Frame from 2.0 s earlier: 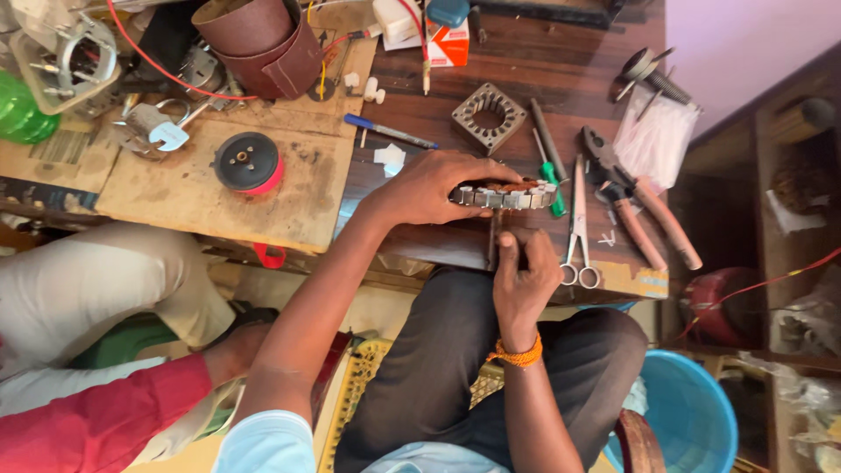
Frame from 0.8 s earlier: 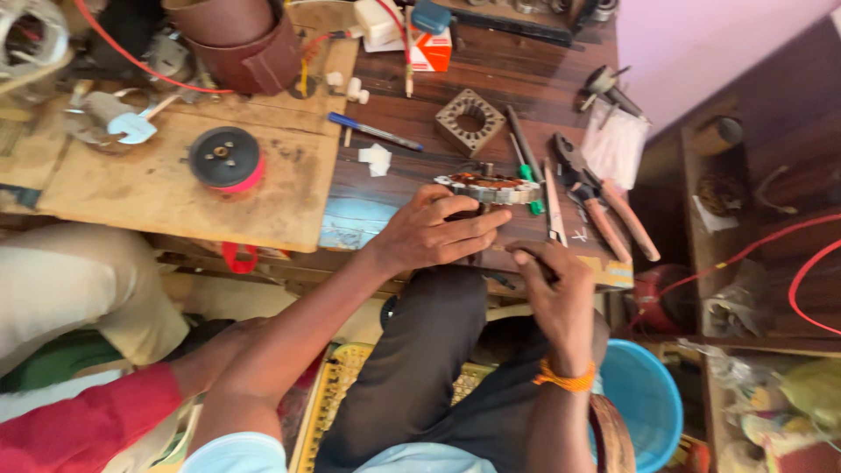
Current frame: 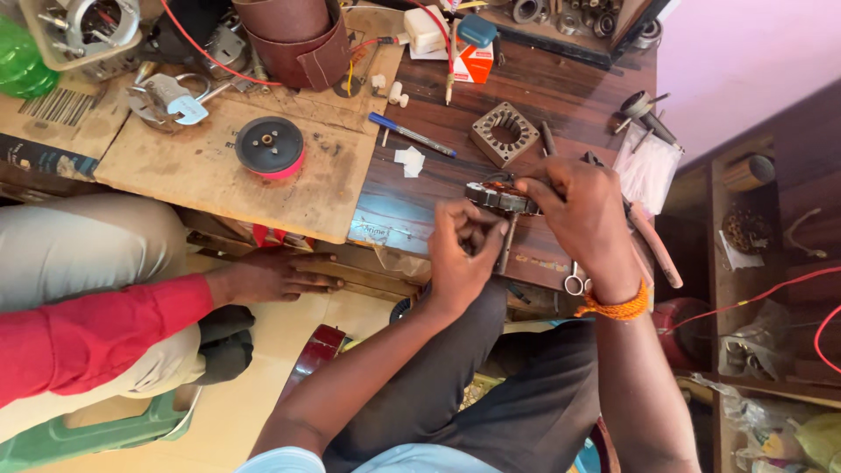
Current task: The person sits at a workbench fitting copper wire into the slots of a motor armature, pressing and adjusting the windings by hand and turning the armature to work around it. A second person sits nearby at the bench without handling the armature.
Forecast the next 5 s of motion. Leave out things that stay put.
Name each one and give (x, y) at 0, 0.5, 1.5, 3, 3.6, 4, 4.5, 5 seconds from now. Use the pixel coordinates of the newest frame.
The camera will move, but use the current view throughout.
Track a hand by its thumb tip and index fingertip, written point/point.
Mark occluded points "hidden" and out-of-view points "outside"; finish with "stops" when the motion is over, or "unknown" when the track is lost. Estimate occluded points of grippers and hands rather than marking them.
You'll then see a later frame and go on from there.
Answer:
left hand: (502, 225)/(475, 213) (511, 219)/(486, 213) (510, 230)/(542, 184) (511, 228)/(505, 232) (515, 225)/(527, 190) (504, 222)/(518, 160) (508, 221)/(521, 192) (495, 239)/(507, 229)
right hand: (523, 181)/(531, 177) (528, 168)/(534, 162) (550, 231)/(553, 221) (529, 186)/(536, 179) (544, 176)/(548, 174) (540, 227)/(545, 217) (518, 236)/(522, 229) (541, 256)/(546, 247)

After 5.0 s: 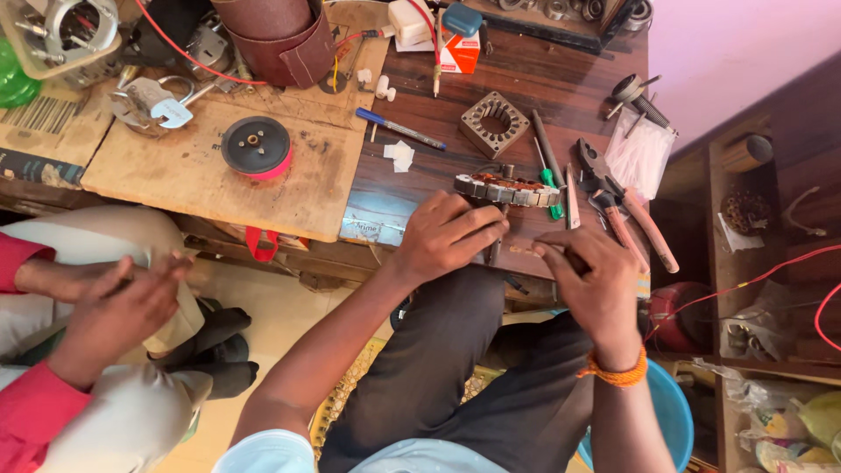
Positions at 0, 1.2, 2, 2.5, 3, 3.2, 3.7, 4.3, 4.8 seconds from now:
left hand: (490, 231)/(501, 221) (506, 209)/(510, 144) (497, 211)/(512, 179) (493, 210)/(513, 181) (488, 217)/(514, 186) (482, 224)/(512, 218) (499, 217)/(493, 213) (509, 210)/(500, 209) (501, 204)/(523, 152)
right hand: (537, 246)/(541, 237) (550, 209)/(554, 200) (540, 218)/(543, 207) (532, 209)/(542, 203) (506, 232)/(509, 225) (505, 243)/(508, 237) (512, 193)/(519, 187) (525, 162)/(528, 158) (539, 194)/(545, 191)

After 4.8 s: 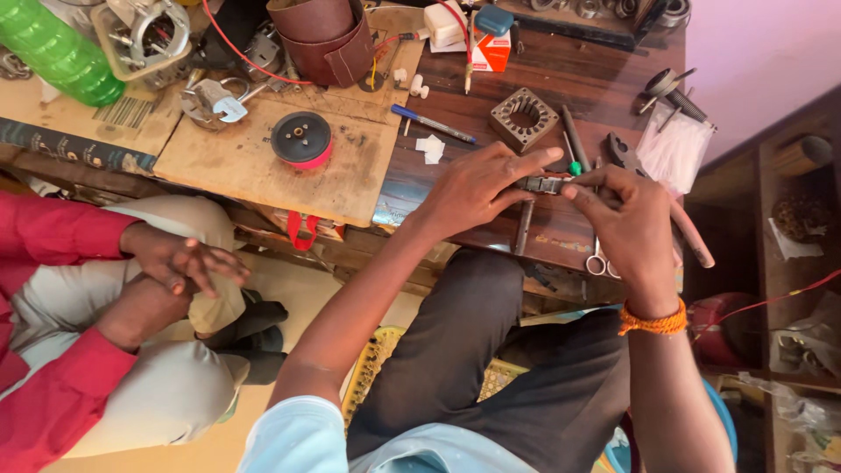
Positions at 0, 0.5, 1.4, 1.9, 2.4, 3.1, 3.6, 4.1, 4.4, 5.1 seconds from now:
left hand: (530, 200)/(552, 147) (527, 202)/(552, 155) (521, 209)/(537, 179) (523, 209)/(536, 181) (518, 212)/(538, 182) (516, 214)/(538, 186) (520, 216)/(537, 180) (526, 205)/(530, 179) (511, 220)/(539, 201) (531, 216)/(525, 214)
right hand: (568, 190)/(575, 187) (570, 190)/(575, 181) (551, 217)/(561, 208) (542, 225)/(551, 214) (535, 223)/(546, 213) (539, 235)/(547, 219) (534, 239)/(542, 217) (529, 241)/(536, 222) (527, 239)/(536, 218) (569, 225)/(571, 213)

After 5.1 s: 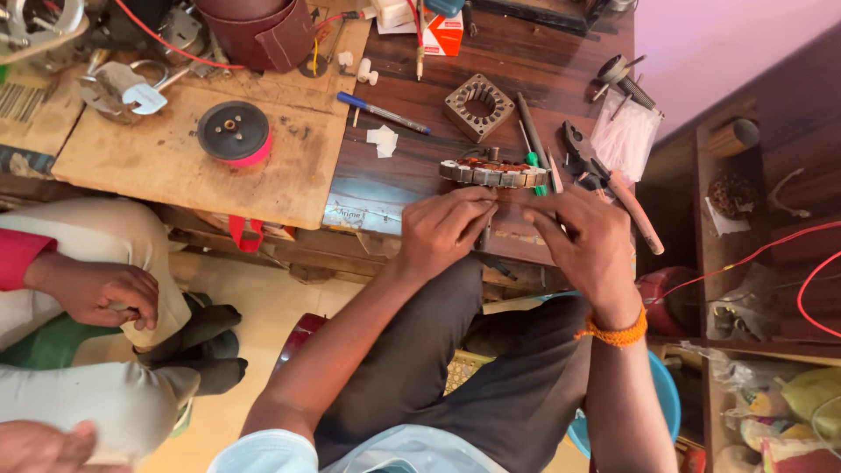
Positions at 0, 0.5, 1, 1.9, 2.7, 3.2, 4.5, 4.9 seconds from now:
left hand: (490, 207)/(484, 206) (494, 199)/(490, 207) (500, 194)/(496, 198) (491, 203)/(486, 130) (490, 202)/(485, 119) (487, 223)/(507, 211) (508, 203)/(514, 176) (504, 197)/(520, 130)
right hand: (528, 215)/(530, 203) (509, 154)/(514, 147) (520, 136)/(522, 132) (528, 209)/(532, 197) (521, 229)/(519, 219) (519, 237)/(519, 225) (541, 141)/(542, 138) (547, 193)/(549, 186)

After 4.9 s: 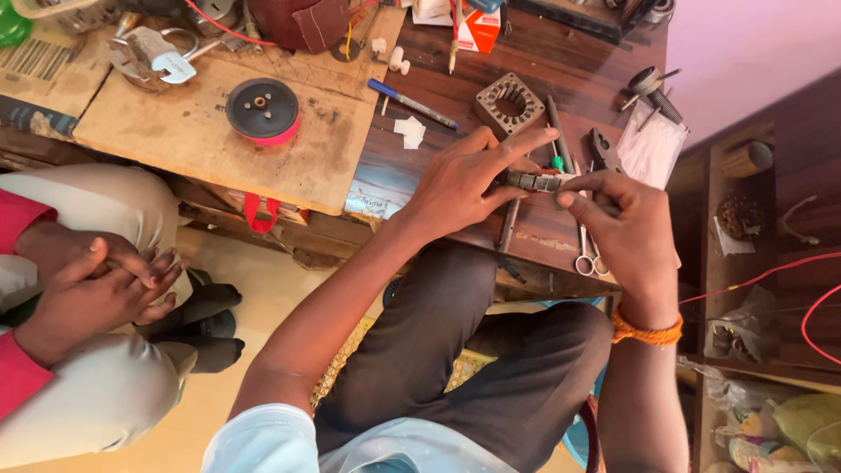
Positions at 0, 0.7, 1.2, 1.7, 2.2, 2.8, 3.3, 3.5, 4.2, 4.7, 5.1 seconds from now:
left hand: (522, 199)/(547, 133) (508, 207)/(536, 200) (513, 204)/(507, 199) (513, 196)/(504, 191) (524, 200)/(530, 121) (509, 214)/(536, 197) (520, 211)/(510, 211) (515, 202)/(509, 209) (516, 196)/(512, 203) (522, 199)/(545, 138) (518, 202)/(530, 153)
right hand: (565, 198)/(568, 191) (529, 230)/(537, 232) (537, 182)/(542, 175) (540, 135)/(546, 130) (560, 194)/(566, 190) (530, 229)/(533, 226) (547, 197)/(551, 188) (531, 161)/(537, 155) (533, 152)/(538, 152) (563, 173)/(566, 167) (543, 213)/(545, 201)

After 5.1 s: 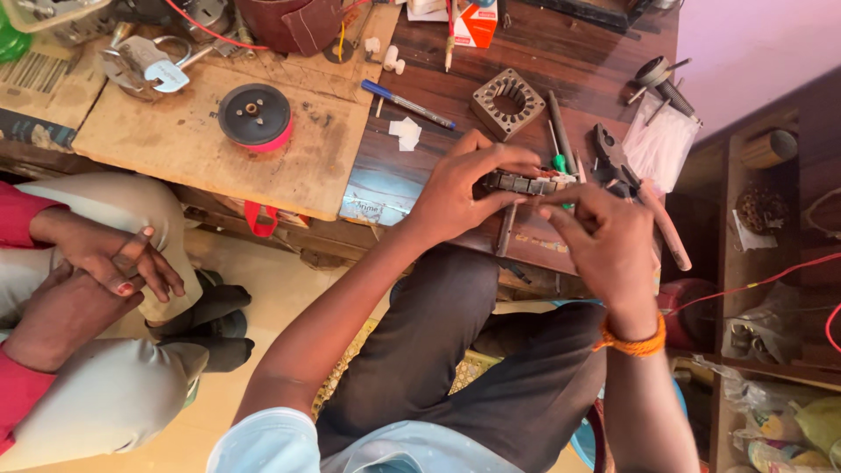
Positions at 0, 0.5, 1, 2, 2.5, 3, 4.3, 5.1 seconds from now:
left hand: (521, 201)/(531, 150) (509, 217)/(532, 206) (516, 204)/(506, 205) (534, 200)/(548, 123) (522, 207)/(546, 187) (514, 220)/(527, 212) (536, 200)/(551, 158) (514, 196)/(559, 187)
right hand: (547, 212)/(549, 199) (534, 232)/(540, 225) (542, 179)/(549, 170) (573, 194)/(577, 190) (535, 225)/(541, 221) (573, 260)/(576, 249) (587, 169)/(589, 164) (535, 251)/(540, 248)

